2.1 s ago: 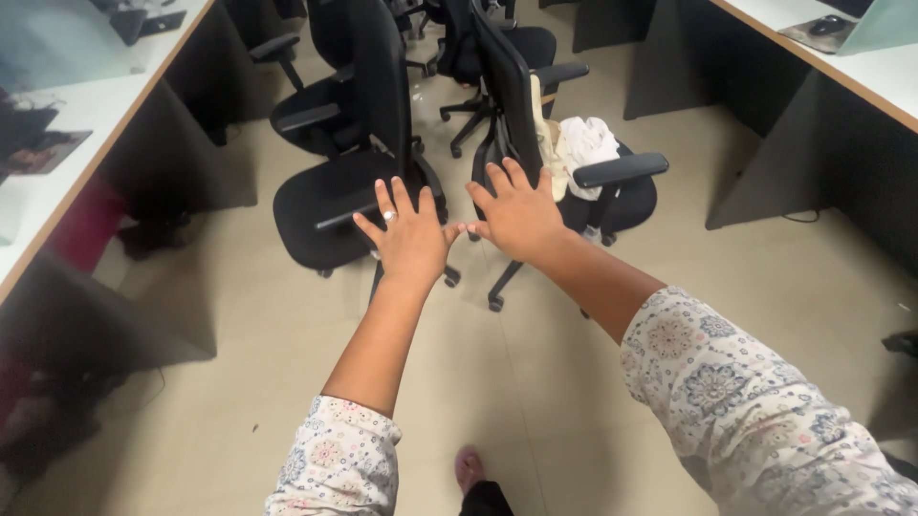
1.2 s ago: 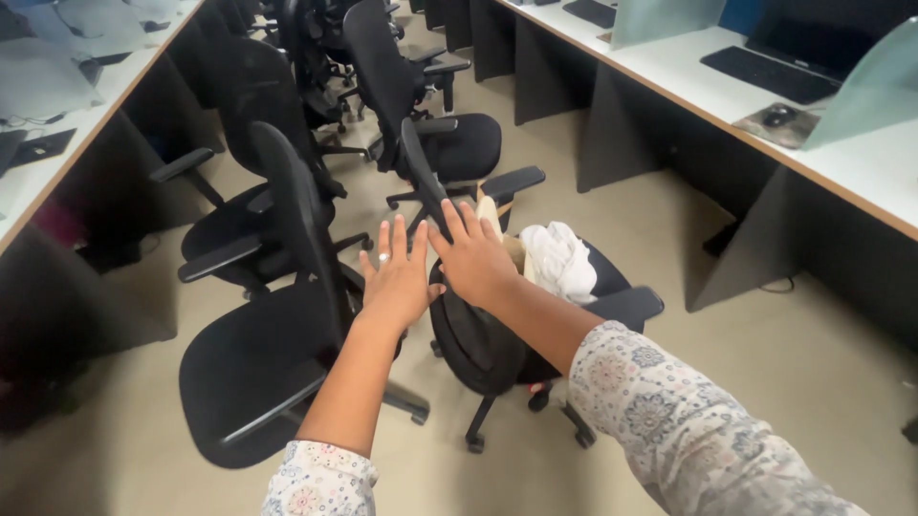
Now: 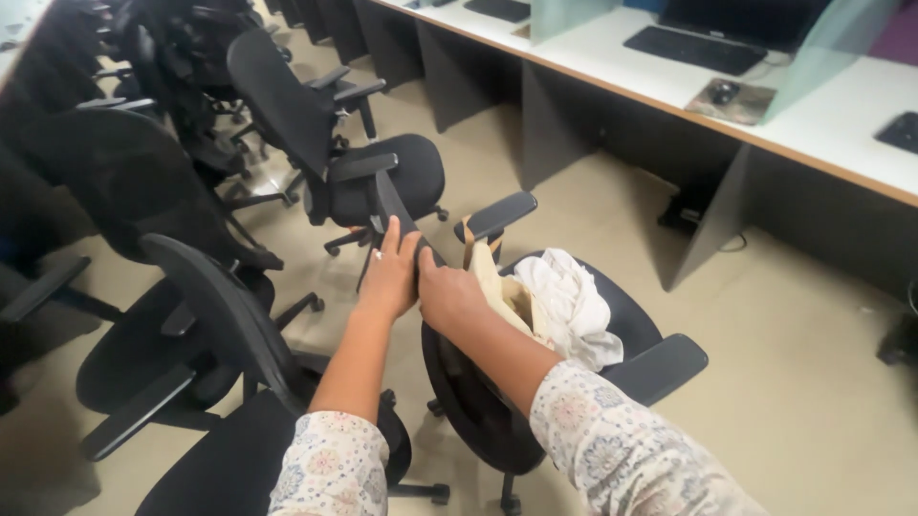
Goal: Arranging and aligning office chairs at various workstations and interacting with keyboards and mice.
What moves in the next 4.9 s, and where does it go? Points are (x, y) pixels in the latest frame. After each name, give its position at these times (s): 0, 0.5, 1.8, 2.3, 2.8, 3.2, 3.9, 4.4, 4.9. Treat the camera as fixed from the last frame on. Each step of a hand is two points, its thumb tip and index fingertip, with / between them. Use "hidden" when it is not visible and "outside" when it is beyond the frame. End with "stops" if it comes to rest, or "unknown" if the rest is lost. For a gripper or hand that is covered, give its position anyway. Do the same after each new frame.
black mesh-back office chair: (509, 330) (533, 341) (646, 362) (710, 384) (775, 416) (802, 415) (873, 393) (905, 388) outside
left hand: (415, 272)/(415, 233) (460, 289)/(447, 234) (637, 307)/(639, 255) (710, 304)/(724, 261) (890, 397)/(891, 323) outside/(908, 302) outside outside outside
right hand: (431, 294)/(432, 256) (477, 299)/(480, 276) (693, 362)/(707, 308) (861, 401)/(868, 346) outside outside outside outside outside

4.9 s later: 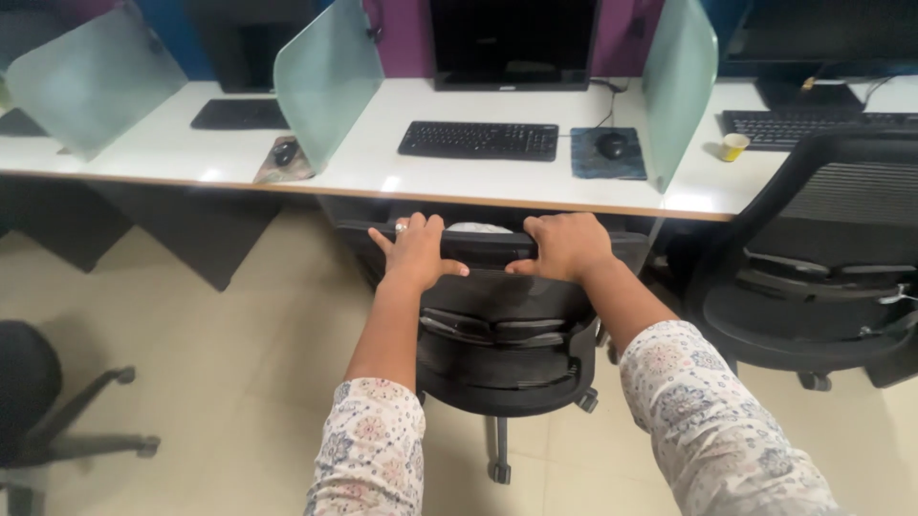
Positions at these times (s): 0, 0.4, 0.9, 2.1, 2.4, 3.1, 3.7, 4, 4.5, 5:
black mesh-back office chair: (499, 324) (516, 310) (524, 290) (525, 266) (523, 263) (517, 260) (516, 254) (519, 248) (527, 239) (527, 239)
left hand: (466, 274)/(439, 232) (489, 249)/(464, 201) (505, 210)/(480, 175) (520, 173)/(496, 143) (518, 170)/(494, 140) (510, 175)/(486, 141) (508, 178)/(495, 137) (499, 190)/(480, 150) (494, 196)/(466, 170) (439, 224)/(414, 199)
right hand: (509, 272)/(540, 242) (528, 245)/(560, 219) (542, 206)/(577, 188) (557, 163)/(584, 147) (553, 161)/(579, 144) (547, 164)/(571, 147) (553, 165)/(554, 134) (547, 167)/(544, 138) (512, 188)/(517, 168) (450, 222)/(457, 201)

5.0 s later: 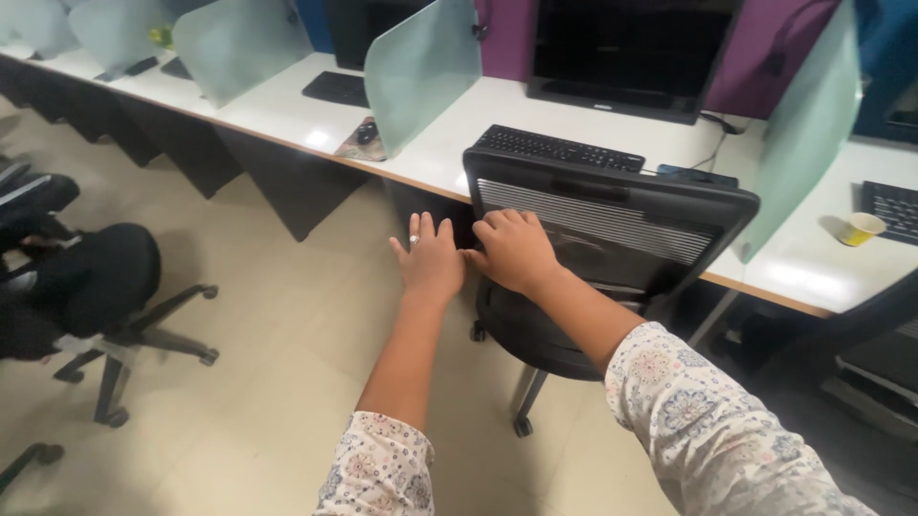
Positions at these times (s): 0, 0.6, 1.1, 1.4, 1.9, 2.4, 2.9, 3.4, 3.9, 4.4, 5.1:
left hand: (462, 253)/(444, 221) (285, 344)/(266, 315) (96, 485)/(63, 456) outside outside outside outside outside outside outside outside
right hand: (468, 256)/(482, 235) (287, 347)/(299, 325) (93, 488)/(99, 465) outside outside outside outside outside outside outside outside

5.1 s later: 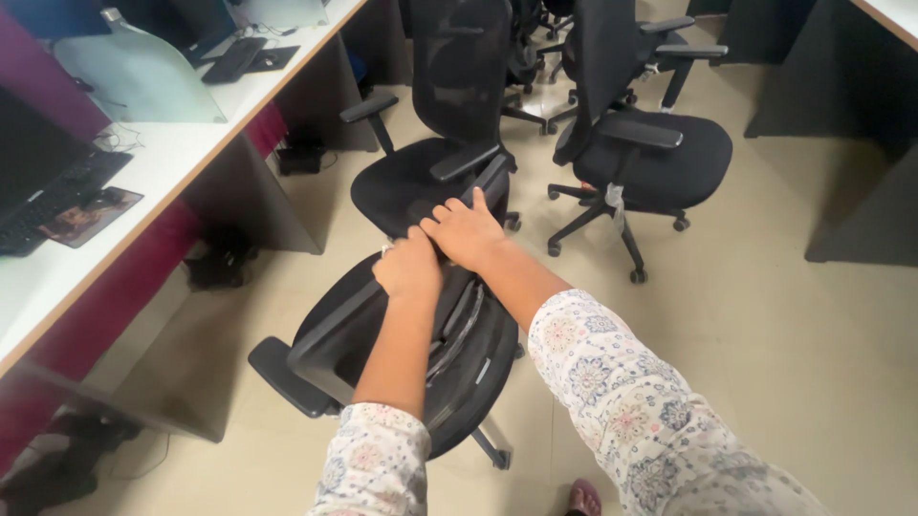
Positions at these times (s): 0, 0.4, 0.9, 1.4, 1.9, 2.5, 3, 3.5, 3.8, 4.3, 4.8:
black mesh-back office chair: (409, 327) (403, 355) (413, 422) (414, 475) outside outside outside outside outside outside outside
left hand: (430, 254)/(412, 242) (394, 323)/(368, 293) (386, 392)/(358, 378) (382, 466)/(360, 444) outside outside outside outside outside outside outside
right hand: (449, 248)/(430, 227) (422, 307)/(395, 275) (408, 396)/(400, 355) (401, 475)/(408, 432) outside outside outside outside outside outside outside

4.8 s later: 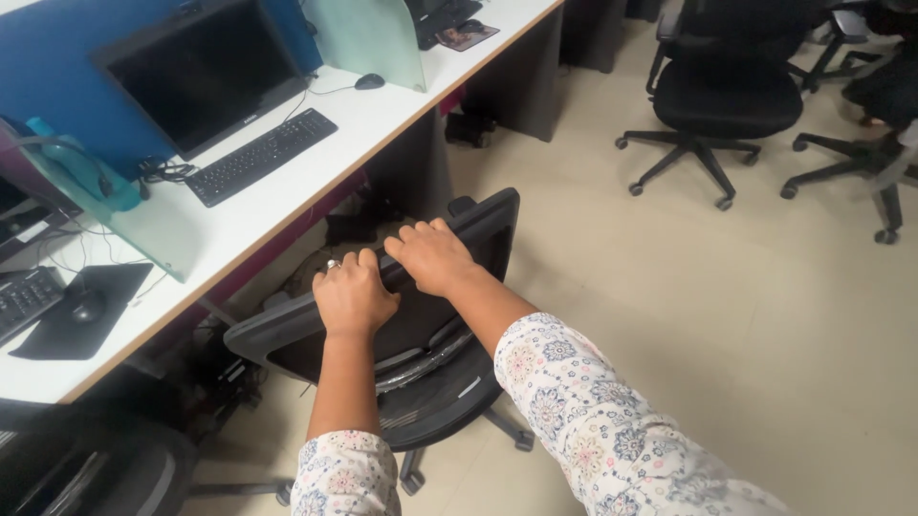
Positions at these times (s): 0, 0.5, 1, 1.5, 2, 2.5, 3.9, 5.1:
black mesh-back office chair: (399, 337) (406, 292) (411, 267) (408, 255) (394, 257) (366, 261) (322, 256) (324, 253)
left hand: (390, 295)/(368, 272) (397, 224)/(378, 203) (416, 186)/(393, 165) (416, 173)/(393, 153) (410, 174)/(384, 157) (367, 177)/(340, 162) (301, 176)/(271, 160) (297, 168)/(271, 155)
right hand: (421, 273)/(398, 252) (425, 201)/(402, 181) (424, 149)/(415, 140) (423, 143)/(415, 131) (411, 138)/(402, 130) (369, 144)/(358, 134) (299, 144)/(291, 134) (299, 140)/(292, 128)

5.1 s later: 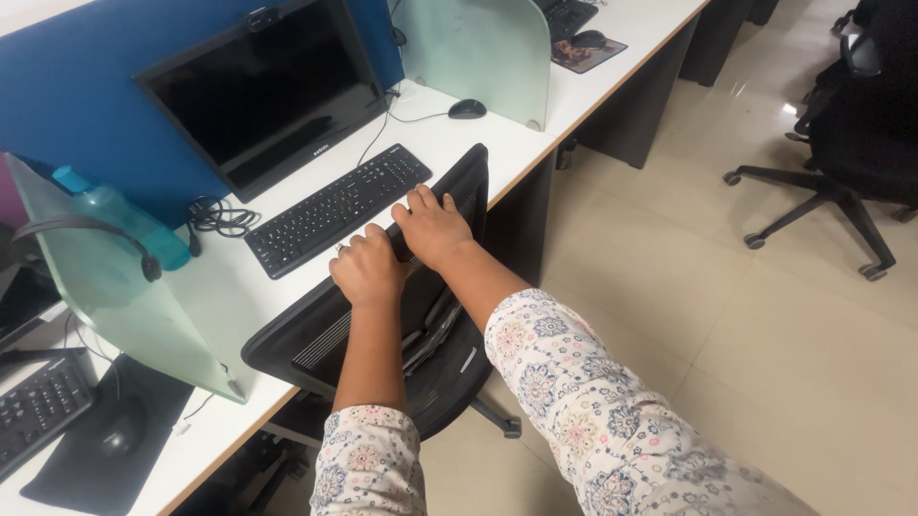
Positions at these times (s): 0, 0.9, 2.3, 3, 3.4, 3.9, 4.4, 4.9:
black mesh-back office chair: (399, 318) (482, 324) stops
black keyboard: (339, 209) (339, 209) (339, 209) (340, 236) (346, 218) (339, 217) stops
black wired mouse: (466, 109) (466, 109) (466, 109) (466, 109) (466, 109) (466, 109) (454, 127) (405, 135)
left hand: (406, 263)/(376, 249) (382, 216)/(336, 219) (284, 286)/(219, 259) (313, 296)/(246, 279) (327, 279)/(265, 270) (319, 275)/(264, 273) (364, 237)/(327, 207) (369, 244)/(334, 217)
right hand: (412, 228)/(402, 209) (397, 236)/(370, 206) (384, 195)/(341, 162) (416, 221)/(408, 175) (417, 201)/(404, 158) (411, 193)/(396, 157) (459, 151)/(452, 132) (413, 171)/(416, 151)

